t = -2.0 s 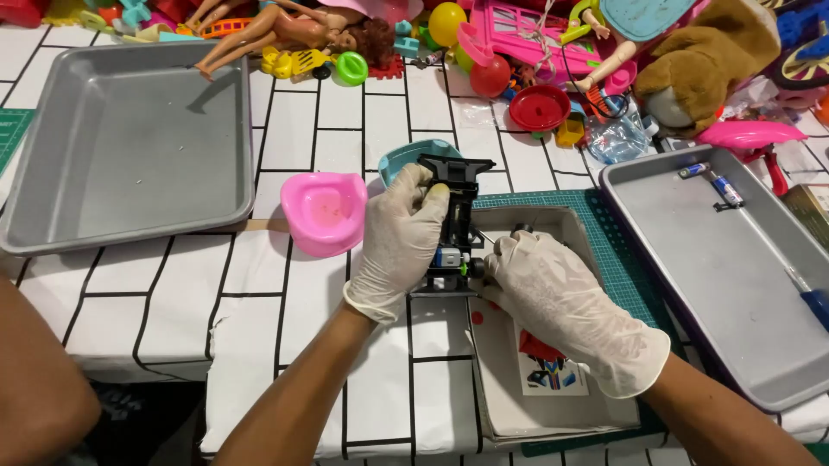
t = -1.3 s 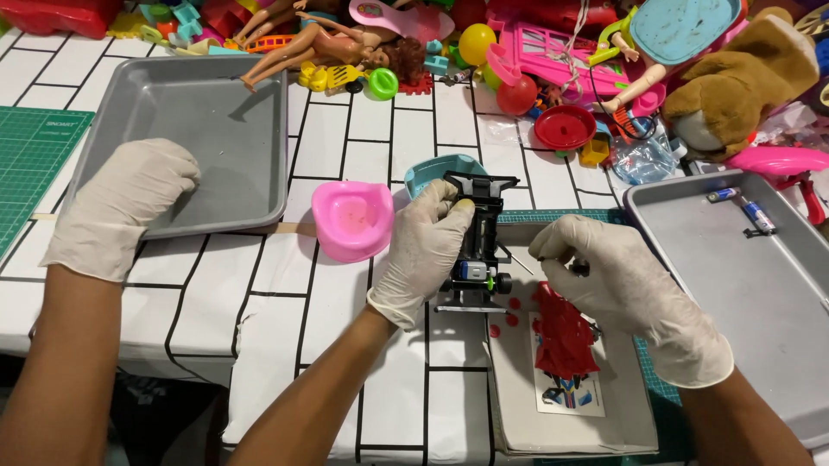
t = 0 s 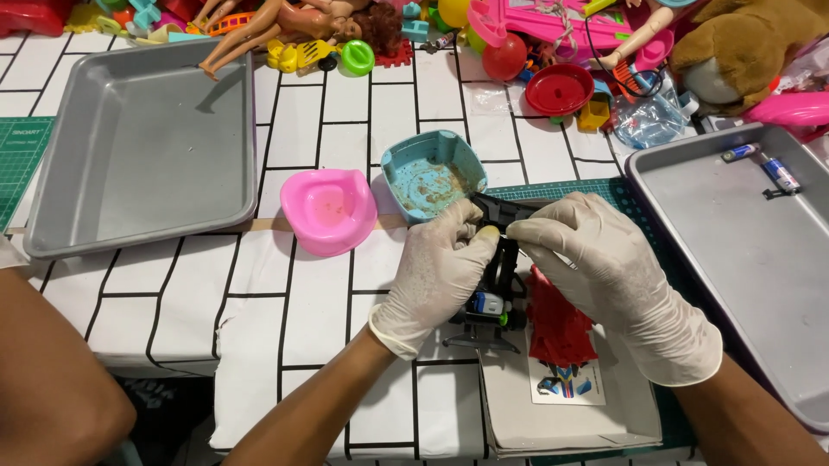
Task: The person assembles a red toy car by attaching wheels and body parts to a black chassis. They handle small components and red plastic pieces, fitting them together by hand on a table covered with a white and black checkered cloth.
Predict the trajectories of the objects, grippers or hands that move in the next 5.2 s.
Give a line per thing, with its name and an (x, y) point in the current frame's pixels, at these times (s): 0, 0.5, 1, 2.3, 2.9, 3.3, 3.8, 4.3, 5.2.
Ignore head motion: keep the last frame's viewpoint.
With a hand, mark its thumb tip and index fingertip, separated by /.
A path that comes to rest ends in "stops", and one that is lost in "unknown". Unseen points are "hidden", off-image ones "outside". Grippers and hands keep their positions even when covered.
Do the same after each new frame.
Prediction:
black toy car chassis: (492, 274) (500, 279) (503, 279) (505, 271) stops
left hand: (490, 231)/(487, 235) (497, 236)/(494, 238) (497, 234)/(498, 243) (498, 231)/(492, 236) (502, 233)/(492, 231) (503, 237)/(490, 234) (504, 240)/(490, 239) (507, 240)/(500, 239) (502, 232)/(496, 233)
right hand: (530, 231)/(515, 224) (533, 231)/(517, 222) (522, 242)/(512, 217) (533, 237)/(538, 168) (525, 246)/(512, 185) (522, 247)/(510, 191) (526, 245)/(508, 192) (521, 242)/(508, 193) (525, 237)/(512, 195)

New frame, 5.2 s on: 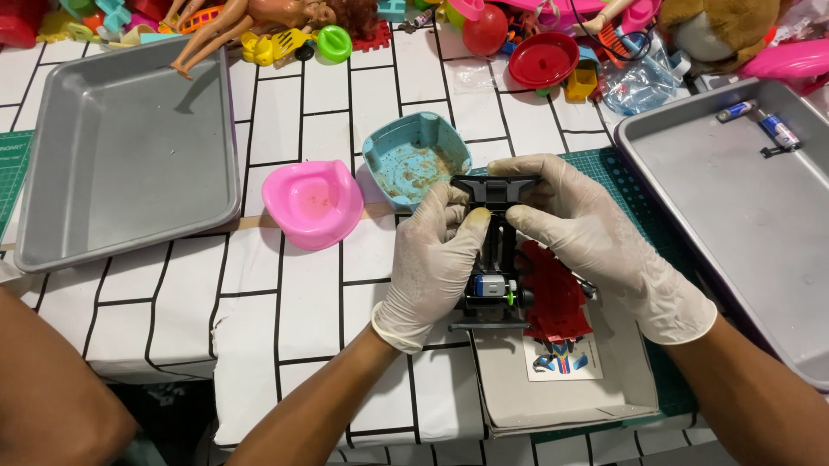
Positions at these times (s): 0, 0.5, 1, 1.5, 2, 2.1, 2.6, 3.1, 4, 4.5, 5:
black toy car chassis: (494, 252) (497, 254) (497, 255) (436, 209) (426, 205) (428, 207) (437, 213) (432, 211) (422, 202) (437, 211) (440, 210)
red toy car body shell: (554, 294) (554, 294) (554, 294) (554, 294) (554, 294) (554, 294) (554, 294) (555, 289) (537, 349) stops
left hand: (483, 211)/(478, 213) (489, 215)/(483, 217) (488, 214)/(481, 218) (413, 166)/(406, 178) (404, 154)/(413, 150) (407, 161)/(414, 162) (418, 163)/(427, 171) (412, 162)/(410, 182) (399, 154)/(400, 172) (417, 165)/(419, 176) (419, 165)/(425, 166)
right hand: (506, 215)/(492, 172) (508, 219)/(489, 171) (505, 221)/(489, 171) (515, 230)/(502, 206) (482, 257)/(481, 241) (477, 255)/(480, 236) (536, 234)/(526, 207) (561, 302)/(544, 279) (584, 305)/(547, 273) (568, 275)/(592, 253) (583, 264)/(585, 273)

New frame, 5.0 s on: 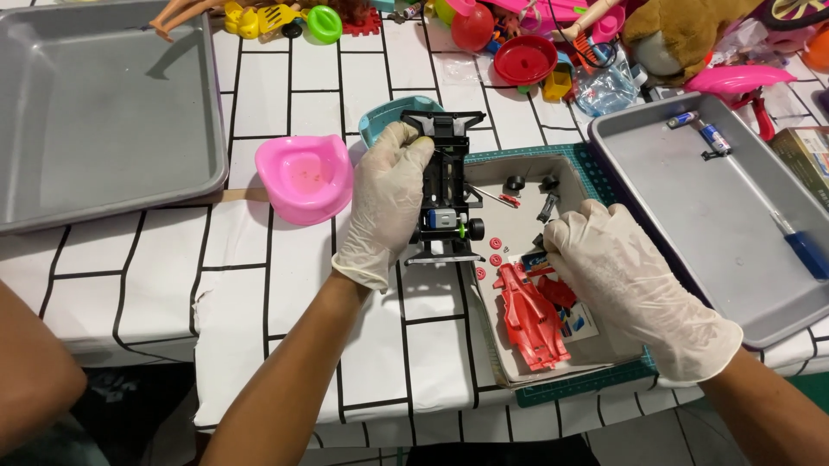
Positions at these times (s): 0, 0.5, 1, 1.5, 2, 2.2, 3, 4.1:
black toy car chassis: (444, 186) (448, 190) (450, 191) (458, 196) (468, 212) (475, 216) stops
small black plastic cover: (539, 243) (531, 248) (531, 249) (530, 250) (481, 169) (487, 171) (485, 175) (486, 165)
left hand: (428, 140)/(432, 143) (436, 144)/(438, 154) (438, 155)/(441, 157) (446, 149)/(455, 154) (457, 177)/(470, 166) (464, 178)/(471, 173) (476, 191)/(486, 172) (471, 173)/(481, 172)
right hand: (565, 247)/(567, 254) (546, 255)/(536, 235) (546, 264)/(536, 242) (549, 260)/(534, 236) (484, 181)/(489, 159) (492, 176)/(493, 159) (493, 178)/(492, 158) (496, 185)/(481, 167)

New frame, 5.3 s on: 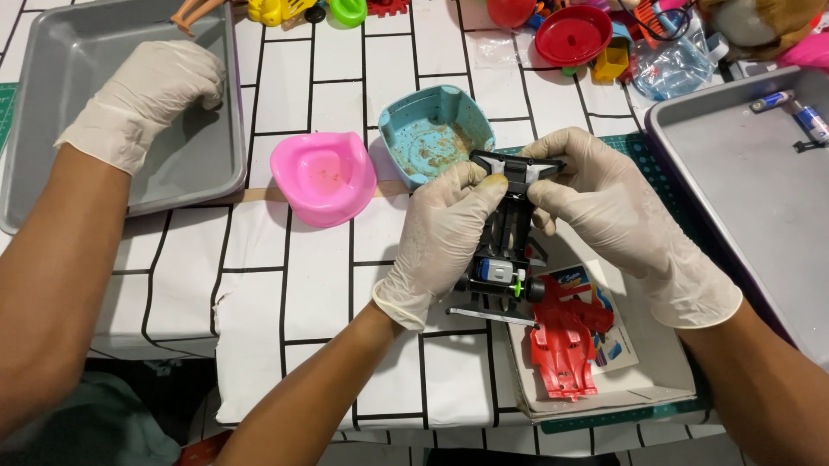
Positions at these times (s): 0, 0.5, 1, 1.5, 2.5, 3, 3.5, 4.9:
black toy car chassis: (505, 236) (506, 238) (506, 232) (456, 182) (471, 199) (484, 209) (497, 205) (518, 211)
thin metal axle: hidden hidden hidden (520, 189) (524, 157) (528, 166) (537, 158) (549, 169)
left hand: (502, 178)/(490, 201) (500, 182)/(486, 209) (501, 183)/(496, 199) (432, 145)/(433, 126) (454, 159)/(452, 137) (484, 167)/(486, 139) (501, 171)/(486, 151) (505, 186)/(492, 154)
right hand: (529, 192)/(524, 166) (524, 192)/(520, 170) (529, 188)/(524, 159) (544, 196)/(534, 187) (548, 162)/(539, 158) (536, 167)/(537, 158) (545, 164)/(544, 155) (551, 175)/(554, 155)

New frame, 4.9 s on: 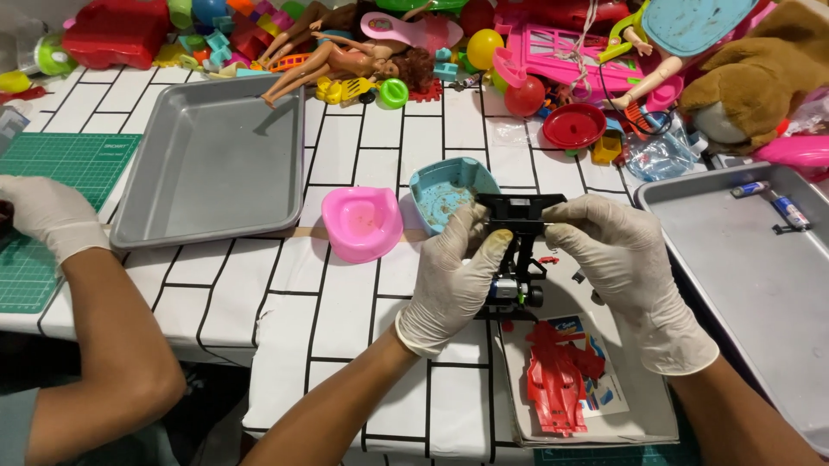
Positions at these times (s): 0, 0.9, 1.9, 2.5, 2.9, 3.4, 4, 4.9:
black toy car chassis: (516, 256) (482, 234) (499, 248) (504, 253) (505, 254) (504, 257) (505, 256) (473, 233)
thin metal axle: (544, 227) hidden (531, 216) hidden hidden hidden hidden hidden
small black wheel: hidden (588, 233) (546, 219) (542, 223) (543, 222) (541, 225) (542, 223) (503, 192)
left hand: (505, 236)/(497, 211) (472, 205)/(453, 195) (490, 218)/(469, 205) (498, 224)/(479, 210) (500, 223)/(478, 209) (505, 226)/(482, 212) (502, 223)/(476, 210) (463, 200)/(453, 178)
right hand: (547, 232)/(549, 217) (590, 248)/(590, 232) (545, 232)/(539, 199) (538, 237)/(546, 214) (537, 232)/(544, 211) (538, 231)/(541, 215) (540, 232)/(544, 213) (592, 289)/(592, 264)

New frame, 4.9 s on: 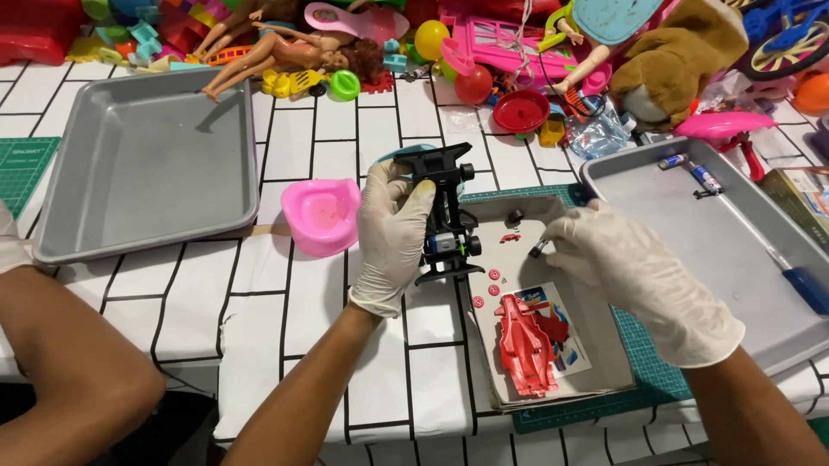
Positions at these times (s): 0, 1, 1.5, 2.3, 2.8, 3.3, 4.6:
black toy car chassis: (440, 214) (428, 181) (479, 203) (478, 200) (467, 166) (476, 178) (476, 172)
small black wheel: (466, 172) (419, 135) (446, 170) (428, 176) (417, 180) hidden hidden
small black wheel: hidden (489, 216) (543, 191) (582, 157) (500, 214) (488, 224) (487, 227)
left hand: (429, 182)/(417, 161) (409, 172)/(380, 143) (452, 207)/(436, 136) (440, 202)/(432, 156) (449, 194)/(407, 175) (474, 206)/(430, 188) (464, 200)/(419, 187)
right hand: (552, 261)/(550, 238) (495, 215)/(481, 211) (545, 190)/(536, 189) (585, 154)/(573, 142) (500, 228)/(499, 204) (493, 232)/(487, 214) (492, 233)/(486, 214)

